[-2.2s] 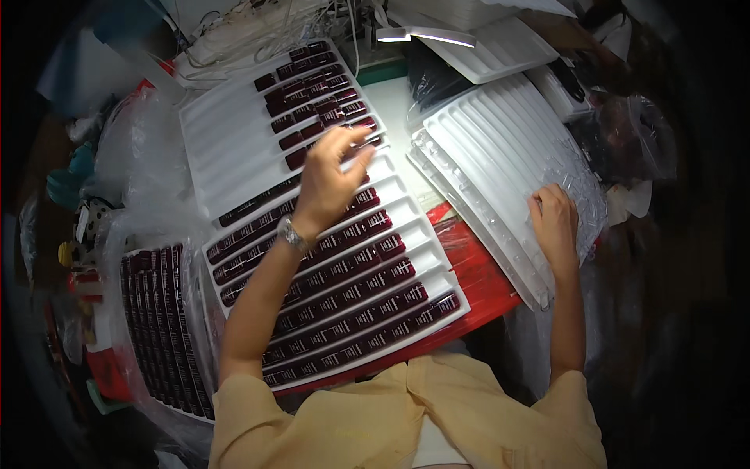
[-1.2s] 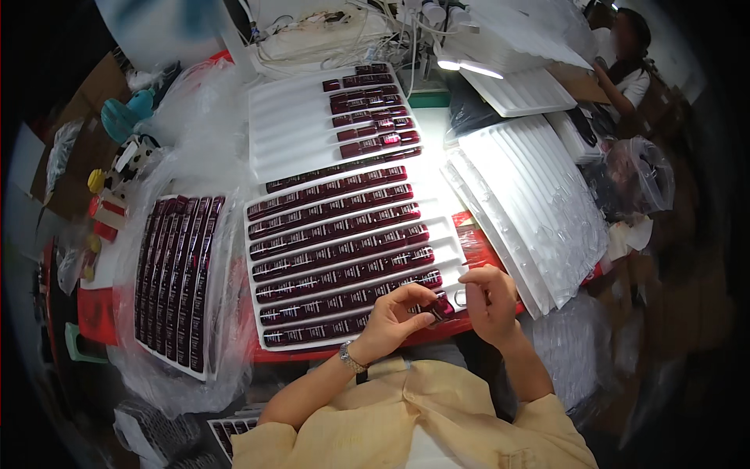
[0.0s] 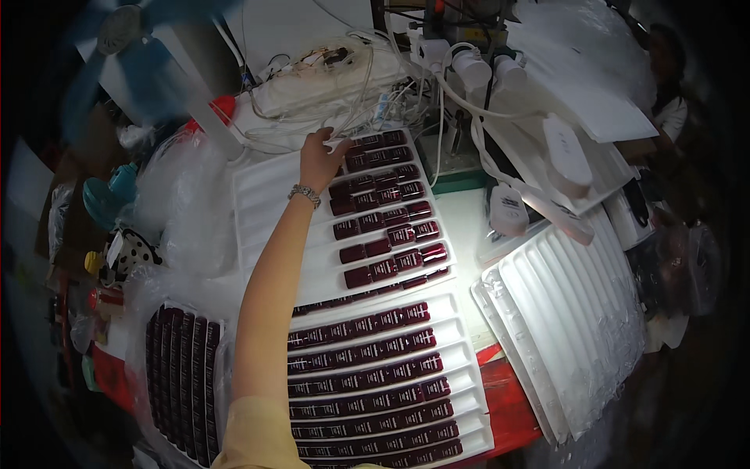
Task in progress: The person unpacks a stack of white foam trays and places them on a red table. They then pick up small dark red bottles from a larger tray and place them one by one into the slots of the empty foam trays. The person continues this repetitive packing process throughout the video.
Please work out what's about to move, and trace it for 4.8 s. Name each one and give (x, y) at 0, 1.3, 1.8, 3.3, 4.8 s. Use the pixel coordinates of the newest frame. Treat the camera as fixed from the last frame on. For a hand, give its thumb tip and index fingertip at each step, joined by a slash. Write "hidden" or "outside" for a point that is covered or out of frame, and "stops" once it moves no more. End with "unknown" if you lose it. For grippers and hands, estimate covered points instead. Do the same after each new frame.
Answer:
small dark red bottle: (417, 311) (417, 311) (417, 311) (435, 322) (440, 311)
left hand: (352, 140)/(335, 130) (307, 346)/(310, 334) (418, 307)/(408, 297) (438, 335)/(433, 313) (422, 336)/(413, 317)
right hand: (481, 419)/(480, 421) (512, 435)/(508, 436) (572, 347)/(579, 340) (454, 304)/(452, 298) (501, 429)/(507, 419)

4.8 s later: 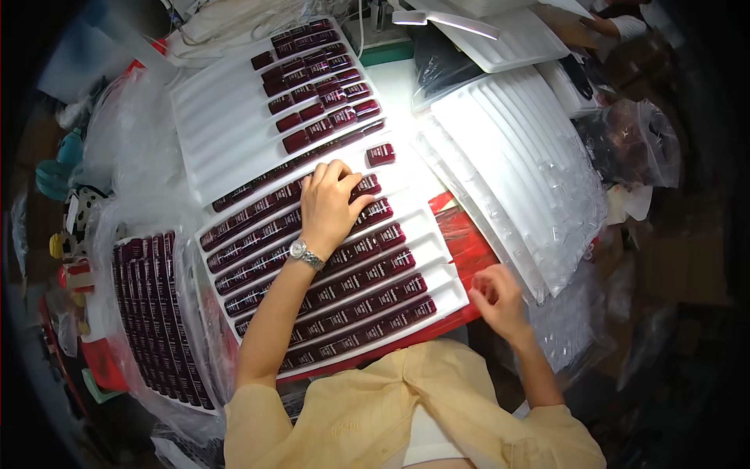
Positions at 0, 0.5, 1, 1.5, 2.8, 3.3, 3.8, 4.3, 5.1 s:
small dark red bottle: (368, 184) (375, 191) (391, 175) stops
small dark red bottle: (380, 209) (380, 209) (384, 207) (404, 212) hidden (403, 200) stops
small dark red bottle: hidden hidden hidden hidden (378, 228) (366, 210) (372, 212) stops
small dark red bottle: (343, 194) (343, 194) (343, 194) (343, 194) (343, 194) (343, 194) (343, 194) (344, 188) (365, 185)
left hand: (371, 192)/(358, 175) (384, 204)/(375, 188) (387, 222)/(379, 200) (402, 226)/(398, 201) (387, 239)/(376, 220) (373, 220)/(363, 200) outside (355, 202)/(348, 180) (339, 178)/(329, 157)
right hand: (474, 292)/(478, 279) (408, 181)/(414, 160) (436, 146)/(434, 138) (411, 230)/(415, 194) (393, 216)/(398, 203) (517, 176)/(524, 154) (562, 175)/(567, 165) (423, 173)/(416, 170) (556, 196)/(560, 185)

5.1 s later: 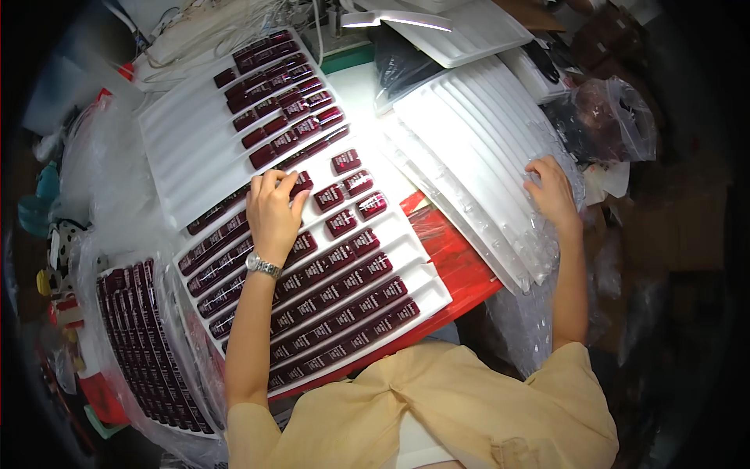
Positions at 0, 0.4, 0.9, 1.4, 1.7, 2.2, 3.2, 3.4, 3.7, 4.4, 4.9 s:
small dark red bottle: (299, 182) (351, 202) (328, 167) (322, 172) stops
small dark red bottle: (277, 197) (277, 197) (277, 196) (276, 194) (289, 215) (299, 186) stops
small dark red bottle: (302, 244) (302, 244) (302, 244) (302, 244) (302, 244) (302, 244) (305, 240) (324, 235) (326, 247) hidden hidden
small dark red bottle: (275, 262) (275, 262) (275, 262) (275, 262) hidden hidden hidden hidden hidden (332, 257) (309, 239)
left hand: (306, 192)/(295, 172) (352, 214)/(342, 191) (327, 179)/(320, 163) (292, 201)/(281, 182) (309, 221)/(297, 193) (315, 198)/(296, 180) (313, 250)/(300, 233) (329, 249)/(316, 227) (331, 260)/(320, 237) (350, 265)/(331, 249) (320, 249)/(307, 232)
right hand: (529, 184)/(531, 172) (409, 175)/(408, 156) (533, 130)/(541, 121) (467, 104)/(465, 112) (299, 216)/(330, 211) (369, 164)/(360, 158) (364, 185)/(356, 175) (347, 196)/(345, 185) (327, 228)/(328, 215) (335, 240)/(335, 230) (403, 207)/(395, 191)

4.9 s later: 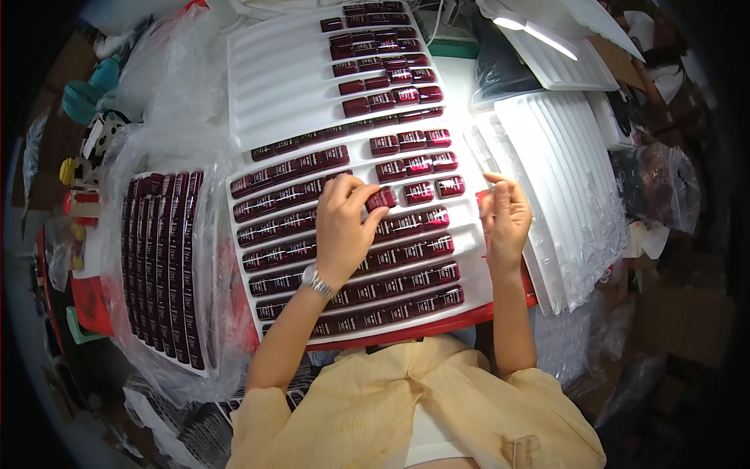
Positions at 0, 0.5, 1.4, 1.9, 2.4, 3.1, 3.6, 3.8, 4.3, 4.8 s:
white grooved foam tray: (560, 188) (560, 188) (560, 188) (560, 188) (560, 188) (560, 188) (557, 169) (551, 157) stops
small dark red bottle: (339, 183) (339, 183) (335, 183) (378, 204) (363, 178) stops
small dark red bottle: (335, 156) (335, 156) (335, 156) (335, 156) (338, 154) (341, 153) (337, 151) (345, 151) (302, 164) (298, 162)
left hand: (386, 214)/(379, 192) (370, 227)/(362, 203) (337, 194)/(330, 174) (377, 222)/(374, 193) (360, 182)/(355, 162) (342, 163)/(336, 144) (336, 160)/(331, 143) (342, 159)/(338, 140) (300, 172)/(299, 154) (305, 171)/(302, 152)
right hand: (481, 196)/(476, 180) (409, 195)/(406, 175) (589, 186)/(591, 175) (499, 157)/(486, 162) (435, 141)/(426, 150) (616, 250)/(617, 235) (612, 256)/(604, 245) (598, 225)/(597, 225) (589, 207)/(602, 198) (606, 203)/(610, 199)

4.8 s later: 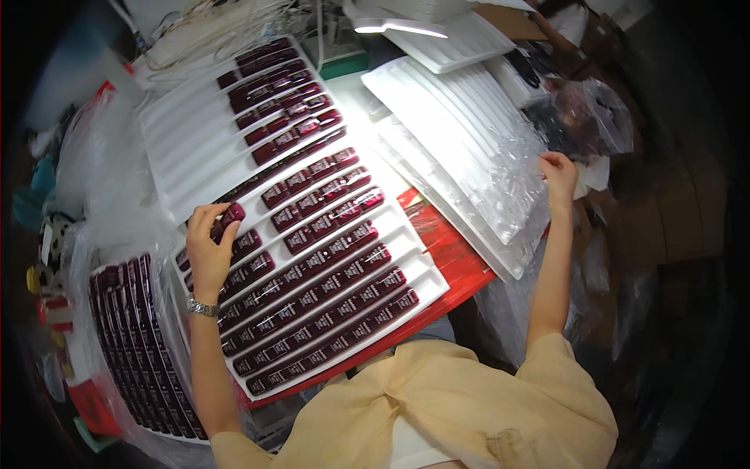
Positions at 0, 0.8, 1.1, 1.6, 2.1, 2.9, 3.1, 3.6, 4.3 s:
small dark red bottle: (227, 218) (272, 243) (263, 239) (251, 210) stops
small dark red bottle: (242, 243) (242, 243) (247, 242) (254, 240) (279, 228) (260, 232) stops
small dark red bottle: (260, 264) (260, 264) (260, 264) (260, 264) (273, 261) (295, 257) (287, 256) (277, 251) hidden
small dark red bottle: hidden hidden hidden hidden hidden (224, 256) (224, 256) (239, 265) (260, 277)
left hand: (236, 224)/(229, 208) (276, 263)/(271, 236) (261, 255)/(261, 232) (260, 248)/(243, 229) (291, 241)/(274, 219) (302, 275)/(293, 251) (286, 273)/(277, 251) (284, 266)/(273, 246) (260, 288)/(244, 273)
right hand: (535, 160)/(538, 155) (285, 233)/(266, 212) (303, 217)/(291, 214) (290, 186)/(274, 180) (274, 233)/(255, 193) (306, 234)/(301, 212) (346, 254)/(329, 222) (486, 128)/(487, 125) (255, 273)/(253, 245)

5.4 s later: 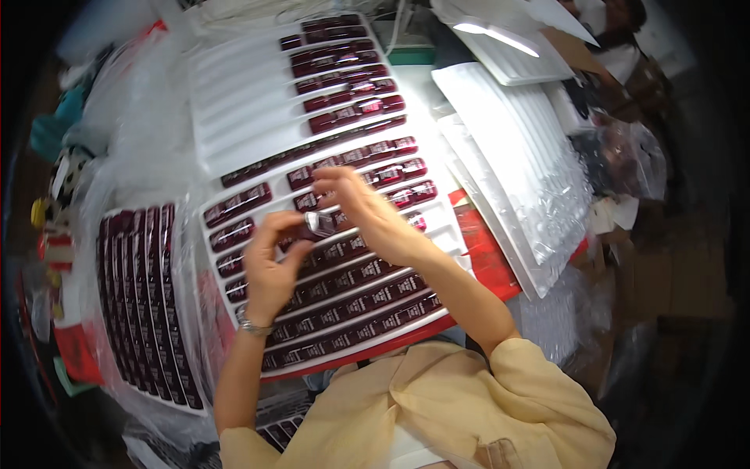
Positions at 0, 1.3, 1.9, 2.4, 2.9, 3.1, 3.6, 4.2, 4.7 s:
small dark red bottle: (258, 195) (294, 208) (279, 185) stops
small dark red bottle: (236, 205) hidden (236, 203) (308, 222) (285, 219) (243, 201) (253, 196) stops
left hand: (308, 243)/(300, 220) (297, 227)/(287, 202) (240, 207)/(232, 191) (310, 236)/(298, 209) (286, 240)/(279, 214) (250, 209)/(241, 190) (239, 215)/(230, 193) (238, 211)/(225, 192) (232, 208)/(223, 196)
right hand: (342, 186)/(332, 181) (391, 249)/(386, 184) (537, 200)/(545, 187) (422, 144)/(413, 155) (337, 219)/(341, 156) (513, 134)/(516, 117) (461, 138)/(454, 116) (528, 169)/(537, 153) (568, 162)/(569, 154)

